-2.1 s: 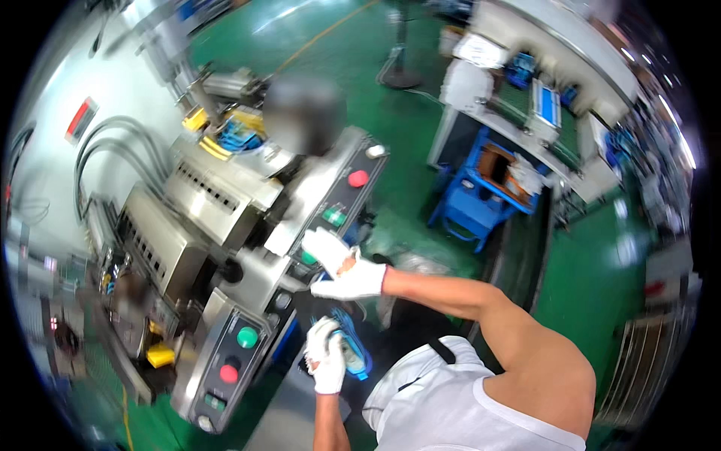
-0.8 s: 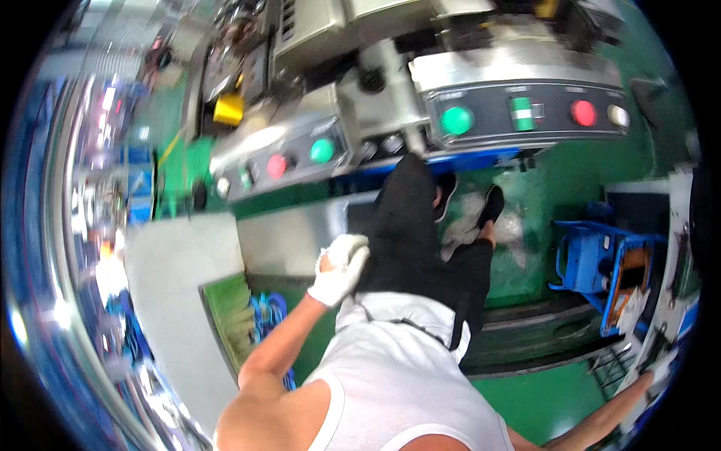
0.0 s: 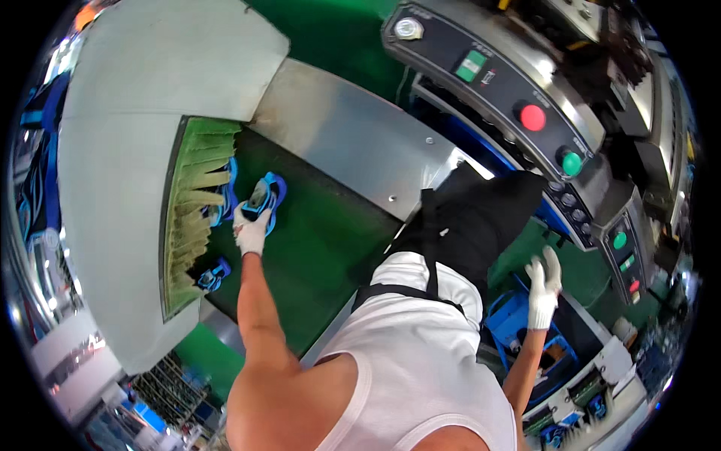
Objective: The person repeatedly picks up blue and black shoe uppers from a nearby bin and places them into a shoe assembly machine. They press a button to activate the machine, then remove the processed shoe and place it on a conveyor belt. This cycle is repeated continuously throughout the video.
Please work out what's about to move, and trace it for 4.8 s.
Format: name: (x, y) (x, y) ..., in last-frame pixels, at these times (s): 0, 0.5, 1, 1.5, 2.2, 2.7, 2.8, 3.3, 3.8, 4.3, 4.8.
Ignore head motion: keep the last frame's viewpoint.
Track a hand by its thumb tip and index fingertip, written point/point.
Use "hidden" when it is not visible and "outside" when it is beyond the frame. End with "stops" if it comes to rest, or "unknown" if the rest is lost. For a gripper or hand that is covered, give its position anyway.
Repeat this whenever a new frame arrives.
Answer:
blue and black shoe: hidden outside outside outside (333, 123) (329, 121) (339, 116) (374, 148) (578, 328) (590, 403) (569, 414)
blue and black shoe: (265, 201) (471, 190) (552, 258) (546, 246) outside (545, 1) outside outside outside hidden hidden
left hand: (270, 211)/(247, 201) (453, 206)/(484, 172) outside unknown
right hand: (535, 264)/(546, 249) (460, 219)/(476, 167) (544, 306)/(553, 260) (530, 294)/(546, 268) outside outside outside (497, 162)/(526, 128) (497, 287)/(542, 276) (589, 398)/(585, 400) (586, 379)/(584, 380)

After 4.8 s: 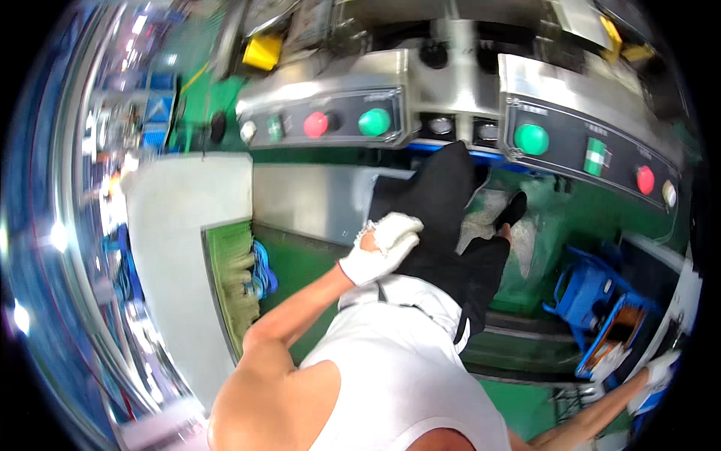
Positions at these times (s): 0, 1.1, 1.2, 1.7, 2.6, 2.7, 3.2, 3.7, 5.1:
blue and black shoe: hidden hidden hidden hidden outside outside hidden (424, 205) (501, 323)
blue and black shoe: hidden (289, 331) (294, 316) (307, 243) (547, 275) (547, 276) (581, 264) outside hidden
left hand: (410, 242)/(414, 228) (276, 336)/(279, 341) (283, 320)/(284, 322) (301, 247)/(295, 241) outside outside unknown
right hand: (669, 340)/(668, 342) (554, 208)/(567, 186) (531, 220)/(545, 195) (329, 267)/(327, 228) (533, 309)/(528, 303) (534, 309)/(530, 303) (558, 296)/(562, 288) unknown

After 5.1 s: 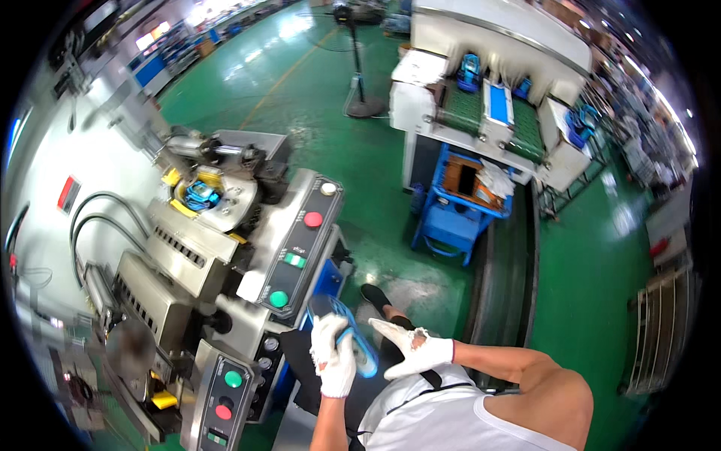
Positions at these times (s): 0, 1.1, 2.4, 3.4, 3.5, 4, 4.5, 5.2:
blue and black shoe: (347, 335) hidden (526, 96) stops
blue and black shoe: hidden hidden (130, 378) (125, 375) (136, 408) outside outside outside
blue and black shoe: outside outside (326, 437) (297, 353) (273, 355) (134, 367) (151, 334) (139, 358)
left hand: (347, 335)/(344, 324) (343, 390)/(336, 385) outside (116, 376)/(102, 378) (140, 420)/(123, 422) outside outside outside
right hand: (387, 376)/(375, 320) (515, 126)/(522, 123) (314, 413)/(314, 429) (340, 363)/(319, 330) (318, 361)/(300, 333) (130, 350)/(130, 345) (150, 337)/(150, 320) (301, 416)/(262, 393)

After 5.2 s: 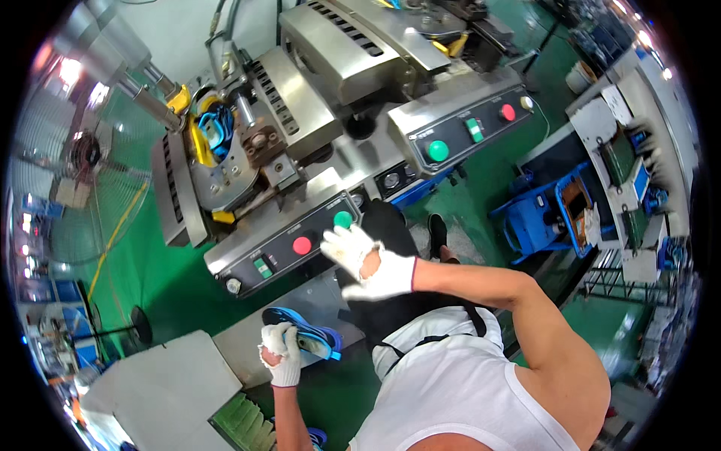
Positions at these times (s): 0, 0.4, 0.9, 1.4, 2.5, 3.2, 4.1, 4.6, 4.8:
blue and black shoe: (302, 334) (483, 258) (626, 155) hidden (634, 137) stops
blue and black shoe: outside outside outside outside outside outside (392, 36) (500, 66) (417, 215)
blue and black shoe: (317, 437) (317, 437) (317, 437) (317, 437) (326, 342) (522, 221) (490, 233) (494, 67) (412, 15)
left hand: (292, 331)/(289, 328) (458, 248)/(459, 241) (506, 276)/(517, 247) (345, 335)/(333, 331) (334, 360)/(307, 340) (436, 178)/(437, 138) (379, 14)/(372, 9) (440, 198)/(453, 171) (399, 279)/(414, 262)
right hand: (349, 294)/(327, 247) (440, 298)/(462, 249) (623, 161)/(630, 171) (595, 155)/(598, 156) (390, 292)/(378, 289) (548, 244)/(519, 213) (501, 266)/(496, 257) (504, 87)/(504, 90) (417, 8)/(428, 18)

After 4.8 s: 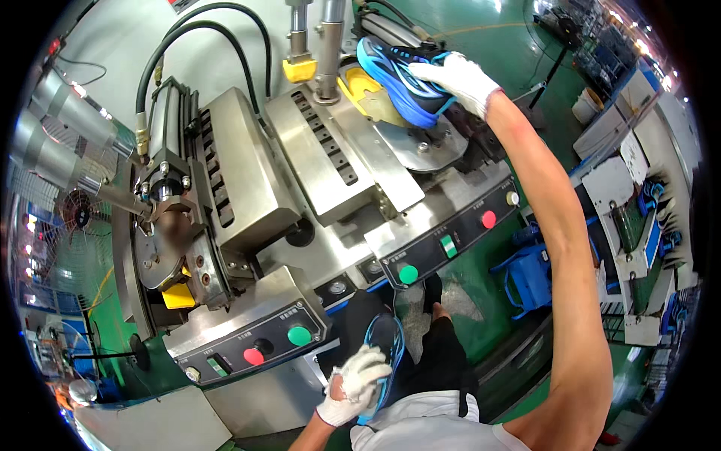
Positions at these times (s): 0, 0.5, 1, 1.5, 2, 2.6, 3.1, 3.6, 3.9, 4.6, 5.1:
blue and black shoe: (380, 361) (356, 358) (386, 379) (564, 368) (644, 278) hidden hidden hidden (667, 252) stops
blue and black shoe: hidden hidden hidden hidden hidden hidden hidden hidden (179, 230) (192, 218) (147, 245)
blue and black shoe: (406, 80) (385, 101) (388, 64) stops
blue and black shoe: hidden hidden hidden hidden hidden outside outside outside (289, 433) (395, 360) (367, 342)
left hand: (372, 382)/(387, 371) (362, 388)/(373, 372) (367, 371)/(374, 360) (529, 368)/(554, 365) (485, 381)/(503, 365) (355, 393)/(349, 387) outside outside (308, 439)/(288, 419) (197, 215)/(172, 202) (142, 244)/(118, 233)
right hand: (411, 70)/(427, 79) (372, 104)/(394, 97) (372, 285)/(380, 241) (488, 387)/(536, 353) (641, 278)/(644, 281) (613, 289)/(616, 286) (473, 302)/(476, 281) (471, 304)/(472, 284) (346, 387)/(341, 383) (438, 393)/(419, 326) (418, 368)/(424, 360)

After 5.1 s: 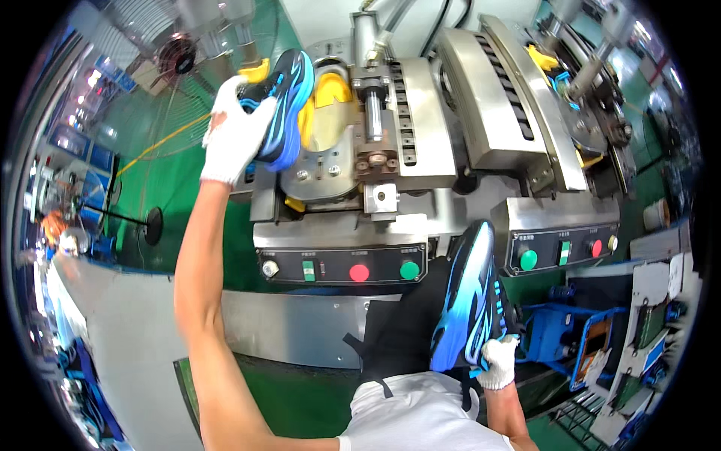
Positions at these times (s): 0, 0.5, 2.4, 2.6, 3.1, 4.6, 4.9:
blue and black shoe: (279, 109) (256, 336) (611, 353) (656, 327) hidden (668, 324) (668, 324)
blue and black shoe: (473, 299) (305, 110) hidden hidden hidden hidden hidden
blue and black shoe: outside outside outside outside outside (285, 407) (301, 380)
left hand: (273, 106)/(244, 84) (262, 342)/(245, 333) (557, 411)/(594, 392) (524, 388)/(549, 372) (348, 354)/(341, 345) (281, 412)/(273, 410) (296, 381)/(292, 378)
right hand: (482, 345)/(489, 340) (313, 98)/(319, 94) (589, 364)/(606, 365) (656, 324)/(652, 325) (621, 310)/(624, 307) (461, 344)/(465, 314) (348, 395)/(340, 365)

